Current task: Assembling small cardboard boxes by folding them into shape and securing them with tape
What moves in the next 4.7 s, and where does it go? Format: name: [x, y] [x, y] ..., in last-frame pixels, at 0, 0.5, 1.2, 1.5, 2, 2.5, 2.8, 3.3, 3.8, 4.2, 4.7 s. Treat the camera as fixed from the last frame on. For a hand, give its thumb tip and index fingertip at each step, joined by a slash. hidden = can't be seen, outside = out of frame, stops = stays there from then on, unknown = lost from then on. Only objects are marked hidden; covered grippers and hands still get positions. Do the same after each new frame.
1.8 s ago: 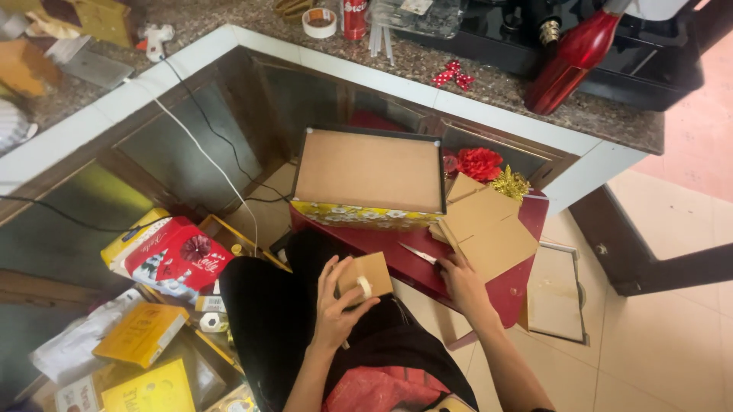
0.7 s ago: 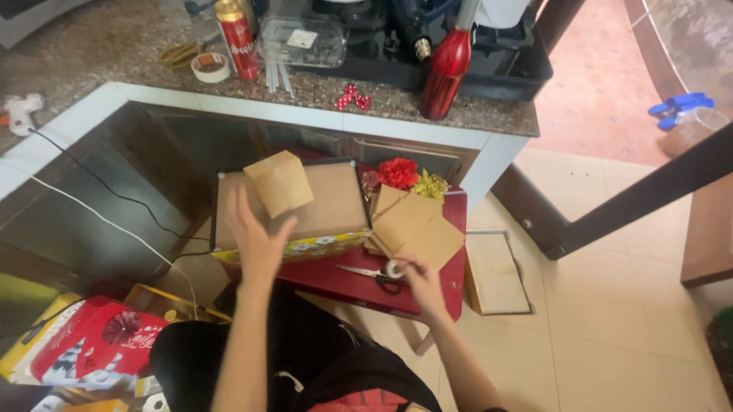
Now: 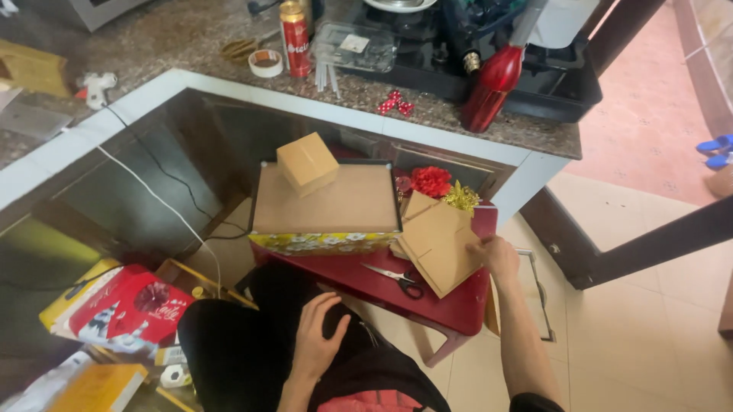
foldable brown cardboard box: [443, 248] [439, 248] [437, 219] [319, 267] [307, 279] [310, 285] [327, 284] [297, 310] [299, 311] [300, 315] [309, 311]
left hand: [347, 319]/[338, 299] [348, 323]/[341, 302] [332, 315]/[324, 295] [300, 307]/[281, 285] [281, 315]/[261, 291] [280, 308]/[270, 305] [292, 313]/[284, 307] [266, 309]/[247, 295] [261, 312]/[249, 305] [248, 311]/[255, 321] [276, 312]/[275, 317]
right hand: [472, 249]/[482, 248] [462, 253]/[485, 245] [483, 247]/[490, 255] [370, 281]/[372, 285] [353, 293]/[353, 280] [354, 303]/[357, 279] [358, 271]/[362, 251] [349, 308]/[339, 310] [350, 297]/[346, 301] [348, 301]/[338, 290] [349, 314]/[341, 307]

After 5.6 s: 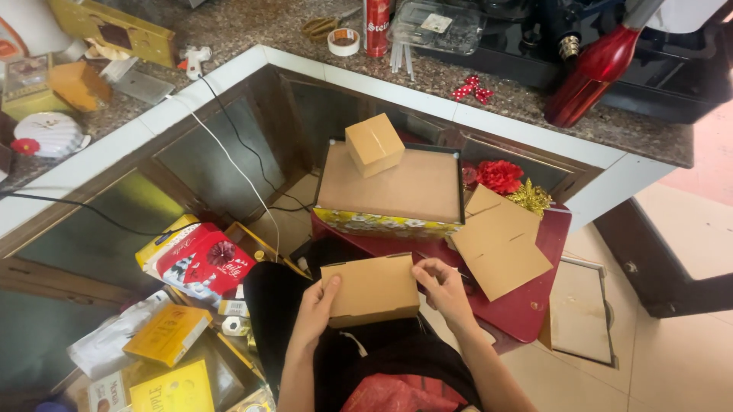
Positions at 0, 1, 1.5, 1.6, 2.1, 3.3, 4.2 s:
foldable brown cardboard box: [370, 290] [371, 275] [380, 289] [381, 291] [391, 299] [377, 293] [373, 269]
left hand: [334, 282]/[346, 284] [368, 302]/[342, 266] [367, 293]/[358, 267] [369, 295]/[360, 269] [377, 309]/[367, 272] [371, 322]/[357, 270] [369, 294]/[332, 257]
right hand: [418, 271]/[416, 274] [387, 299]/[384, 285] [410, 291]/[403, 263] [412, 295]/[405, 264] [404, 303]/[400, 272] [392, 318]/[386, 273] [407, 287]/[404, 240]

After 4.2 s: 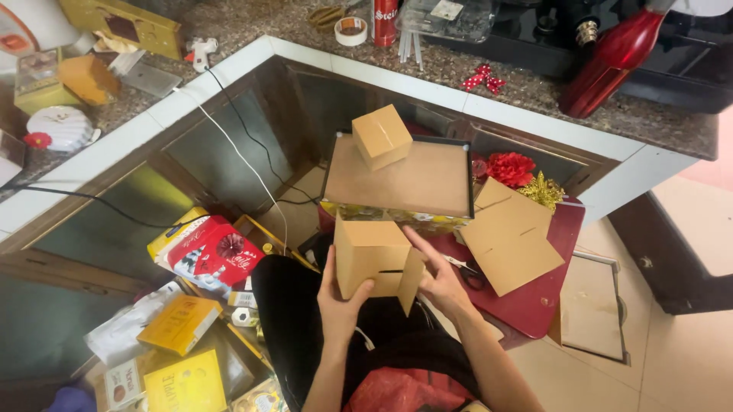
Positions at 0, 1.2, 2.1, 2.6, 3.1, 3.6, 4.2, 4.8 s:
foldable brown cardboard box: [376, 261] [376, 271] [391, 292] [378, 311] [388, 320] [388, 317] [387, 313] [384, 302]
small white tape roll: hidden hidden [435, 274] [418, 309] [424, 304] [423, 304] [428, 314] [415, 269]
left hand: [372, 287]/[334, 250] [380, 292]/[349, 252] [380, 332]/[378, 279] [376, 347]/[365, 300] [387, 356]/[383, 313] [385, 354]/[383, 312] [386, 353]/[380, 302] [380, 306]/[377, 275]
right hand: [410, 279]/[407, 231] [401, 273]/[400, 255] [406, 276]/[412, 254] [395, 349]/[388, 295] [410, 349]/[396, 307] [408, 346]/[395, 305] [409, 347]/[391, 298] [398, 288]/[382, 269]

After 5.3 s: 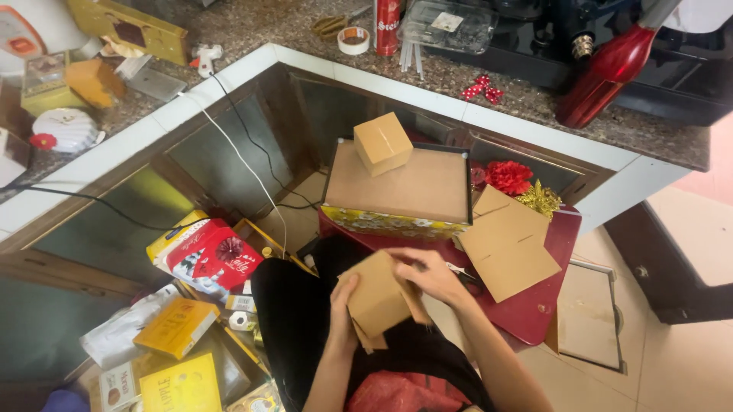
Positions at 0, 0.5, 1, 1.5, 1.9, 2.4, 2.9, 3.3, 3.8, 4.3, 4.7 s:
foldable brown cardboard box: [380, 296] [368, 279] [391, 275] [401, 287] [383, 279] [386, 288] [382, 309] [385, 308] [395, 290] [379, 284] [332, 268]
small white tape roll: hidden hidden hidden hidden hidden [443, 272] [428, 295] hidden hidden hidden hidden
left hand: [352, 280]/[362, 273] [329, 279]/[349, 262] [362, 279]/[356, 260] [402, 339]/[362, 257] [357, 286]/[353, 260] [364, 283]/[361, 261] [375, 295]/[372, 275] [379, 294]/[377, 274] [403, 336]/[382, 267] [386, 322]/[365, 268] [348, 301]/[309, 254]
right hand: [401, 270]/[389, 254] [385, 289]/[385, 273] [398, 274]/[414, 278] [405, 287]/[414, 273] [412, 268]/[412, 273] [417, 279]/[416, 269] [404, 313]/[410, 304] [389, 309]/[394, 278] [402, 295]/[408, 263] [396, 290]/[395, 257] [348, 268]/[348, 240]

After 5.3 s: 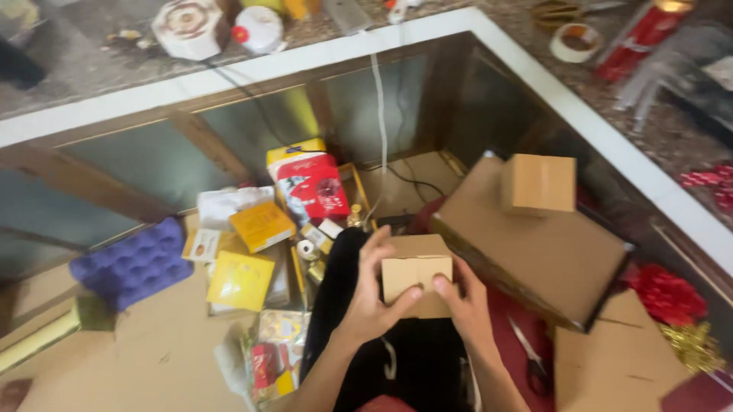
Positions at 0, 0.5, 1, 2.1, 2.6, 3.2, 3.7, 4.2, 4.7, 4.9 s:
foldable brown cardboard box: [416, 276] [441, 286] [458, 321] [453, 359] [446, 366] [441, 362] stops
small white tape roll: hidden hidden hidden hidden [498, 403] [464, 384] [460, 377] [456, 377] stops
left hand: [418, 292]/[393, 249] [439, 304]/[427, 254] [446, 331]/[454, 280] [448, 355]/[453, 335] [448, 361]/[436, 347] [453, 376]/[464, 368] [452, 379]/[448, 369] [445, 375]/[452, 372] stops
right hand: [437, 284]/[442, 253] [466, 293]/[462, 269] [478, 335]/[492, 314] [472, 362]/[475, 357] [502, 404]/[499, 362] [459, 385]/[471, 375] [449, 374]/[453, 360] [452, 377]/[455, 364] stops

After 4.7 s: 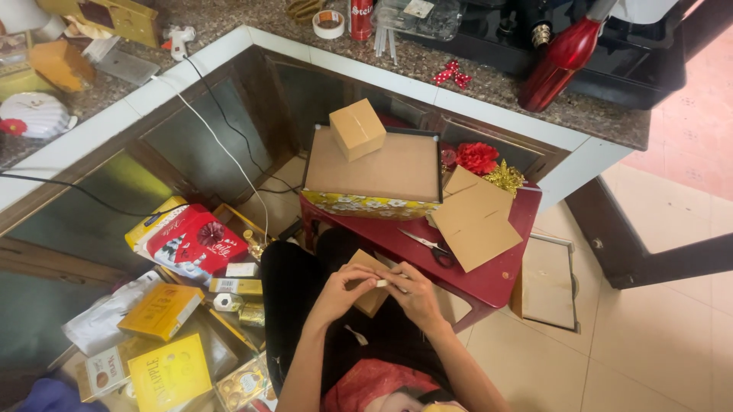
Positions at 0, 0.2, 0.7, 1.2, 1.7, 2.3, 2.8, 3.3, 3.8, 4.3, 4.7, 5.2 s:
left hand: [377, 283]/[379, 280] [376, 283]/[377, 281] [372, 283]/[377, 280] [376, 272]/[374, 266] [384, 276]/[381, 267] [379, 276]/[373, 272] [378, 277]/[372, 276] [378, 275]/[368, 288] [379, 281]/[381, 270] [373, 286]/[375, 280] [375, 285]/[377, 275] [373, 288]/[375, 281]
right hand: [382, 284]/[379, 274] [381, 284]/[377, 273] [382, 284]/[379, 273] [380, 282]/[379, 266] [380, 286]/[383, 273] [378, 294]/[383, 286] [374, 296]/[381, 288] [378, 291]/[383, 284] [385, 291]/[388, 279] [387, 298]/[386, 283] [390, 296]/[393, 284] [389, 300]/[387, 288]

